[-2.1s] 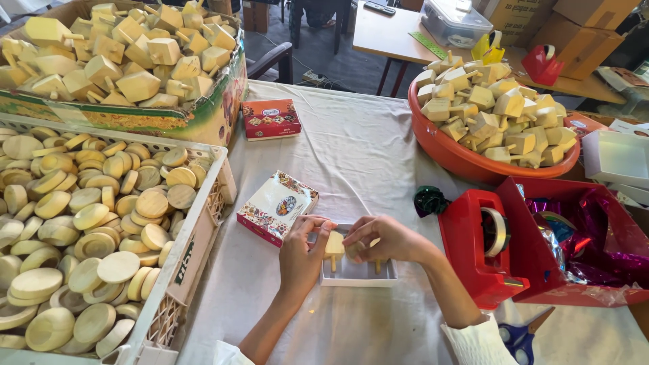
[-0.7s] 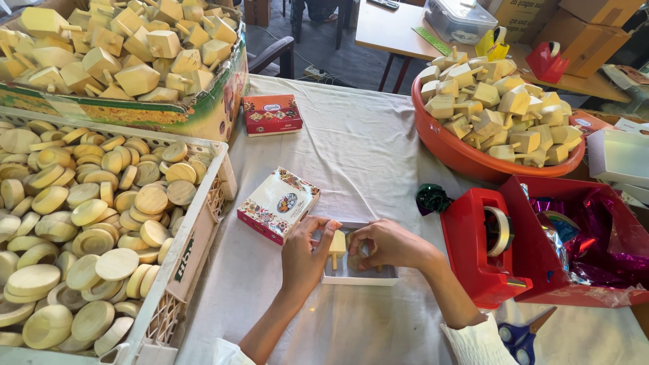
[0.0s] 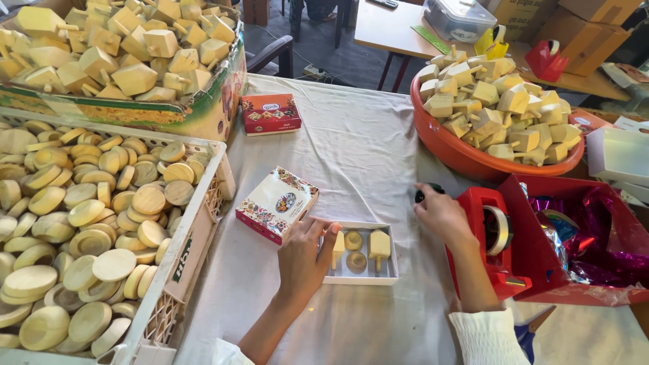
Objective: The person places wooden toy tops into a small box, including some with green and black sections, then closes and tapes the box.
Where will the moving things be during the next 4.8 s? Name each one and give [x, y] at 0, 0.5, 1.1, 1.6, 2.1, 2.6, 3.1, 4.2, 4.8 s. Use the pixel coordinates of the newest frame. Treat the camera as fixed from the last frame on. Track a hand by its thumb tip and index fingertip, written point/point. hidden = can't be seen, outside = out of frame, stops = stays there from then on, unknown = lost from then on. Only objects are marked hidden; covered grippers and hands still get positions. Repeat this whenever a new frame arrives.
floral white box lid: [277, 204] [277, 204] [284, 198] [353, 225] [356, 239] [358, 243] [359, 247] stops
white box base: [359, 253] [359, 253] [359, 253] [359, 253] [359, 253] [359, 253] [359, 253] [359, 253] [373, 289]
left hand: [338, 227]/[333, 228] [336, 225]/[332, 228] [298, 228]/[245, 191] [340, 263]/[311, 197] [314, 217]/[300, 195] [322, 232]/[312, 210] [326, 234]/[316, 211] [332, 250]/[315, 211] [332, 258]/[320, 217]
right hand: [418, 204]/[419, 183] [425, 194]/[433, 172] [485, 166]/[506, 150] [463, 176]/[473, 156] [420, 200]/[422, 184] [381, 222]/[378, 207] [386, 227]/[382, 214] [383, 238]/[381, 222] [380, 243]/[375, 220]

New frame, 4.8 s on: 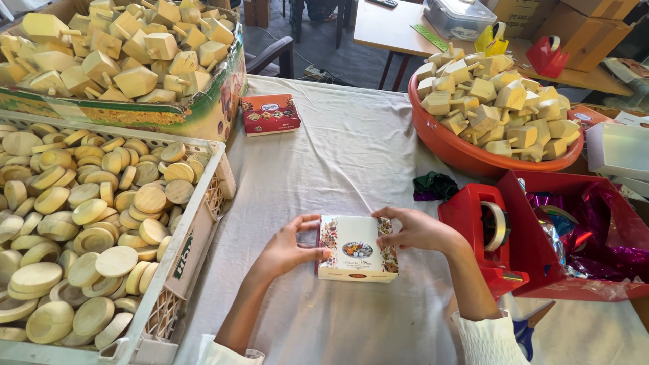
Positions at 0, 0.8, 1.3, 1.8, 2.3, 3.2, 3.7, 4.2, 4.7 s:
green sequined cloth: [434, 187] [434, 187] [434, 187] [434, 187] [428, 184] [354, 229] [335, 218] [323, 199] [346, 208]
left hand: [329, 254]/[317, 214] [322, 243]/[304, 210] [320, 235]/[310, 216] [299, 202]/[280, 185] [306, 206]/[297, 193] [336, 238]/[338, 211] [308, 207]/[319, 207] [339, 232]/[322, 186] [320, 215]/[312, 187]
right hand: [377, 239]/[372, 216] [376, 232]/[376, 217] [374, 226]/[377, 213] [430, 175]/[447, 142] [443, 172]/[441, 159] [377, 187]/[369, 192] [357, 185]/[359, 196] [325, 204]/[329, 190] [351, 187]/[348, 178]

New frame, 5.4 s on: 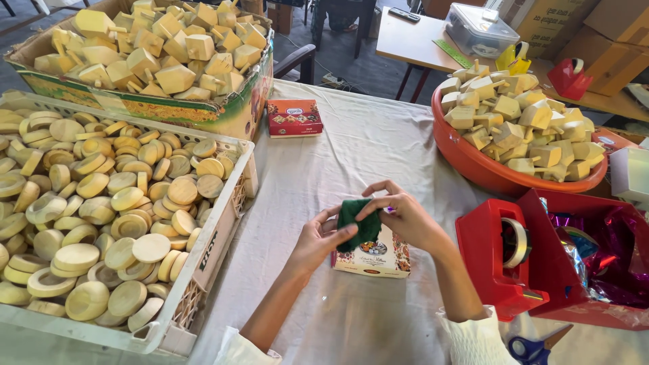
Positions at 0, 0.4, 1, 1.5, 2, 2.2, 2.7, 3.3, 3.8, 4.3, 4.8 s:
green sequined cloth: [358, 224] [365, 235] [380, 245] [387, 249] [387, 249] [387, 249] [381, 245] [383, 239] [372, 264] [381, 261] [393, 237]
left hand: [348, 223]/[348, 208] [359, 242]/[346, 204] [359, 239]/[339, 208] [371, 256]/[352, 208] [370, 255]/[351, 209] [372, 256]/[353, 211] [351, 238]/[350, 212] [345, 234]/[343, 207] stops
right hand: [378, 221]/[361, 219] [389, 210]/[379, 197] [381, 253]/[380, 218] [406, 216]/[402, 208] [611, 222]/[610, 221] [595, 249]/[598, 240] [376, 260]/[368, 230] [385, 246]/[373, 222] [380, 270]/[369, 264] [387, 268]/[382, 265] [392, 243]/[387, 237]

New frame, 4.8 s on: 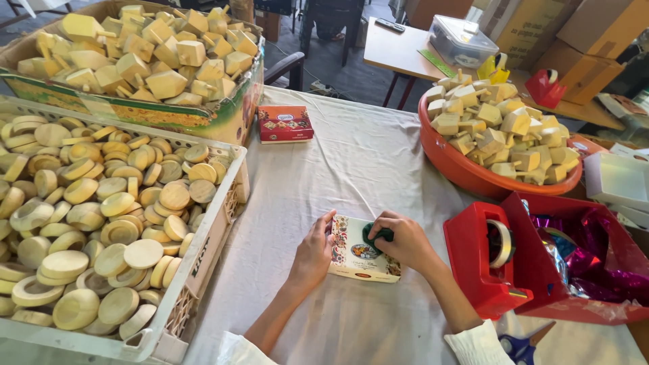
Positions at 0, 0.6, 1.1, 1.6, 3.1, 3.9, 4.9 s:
green sequined cloth: [377, 236] [370, 257] [348, 245] [388, 238] [382, 225] [349, 259] [430, 205]
left hand: [332, 235]/[331, 210] [331, 234]/[323, 208] [330, 234]/[331, 212] [357, 287]/[366, 238] [349, 247]/[336, 220] [335, 233]/[339, 224] [338, 234]/[335, 221]
right hand: [377, 241]/[372, 235] [378, 268]/[365, 268] [358, 253]/[340, 246] [394, 240]/[386, 234] [388, 238]/[376, 232] [361, 264]/[344, 258] [392, 243]/[380, 225]

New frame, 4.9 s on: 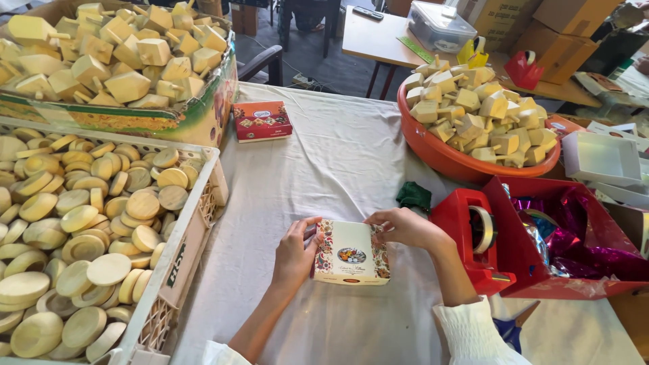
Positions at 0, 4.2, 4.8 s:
silver and purple foil sheet: hidden [351, 220] [350, 204]
left hand: [323, 233]/[320, 219] [291, 179]/[297, 179] [329, 190]/[312, 144]
right hand: [378, 237]/[366, 220] [424, 151]/[397, 129] [376, 177]/[390, 140]

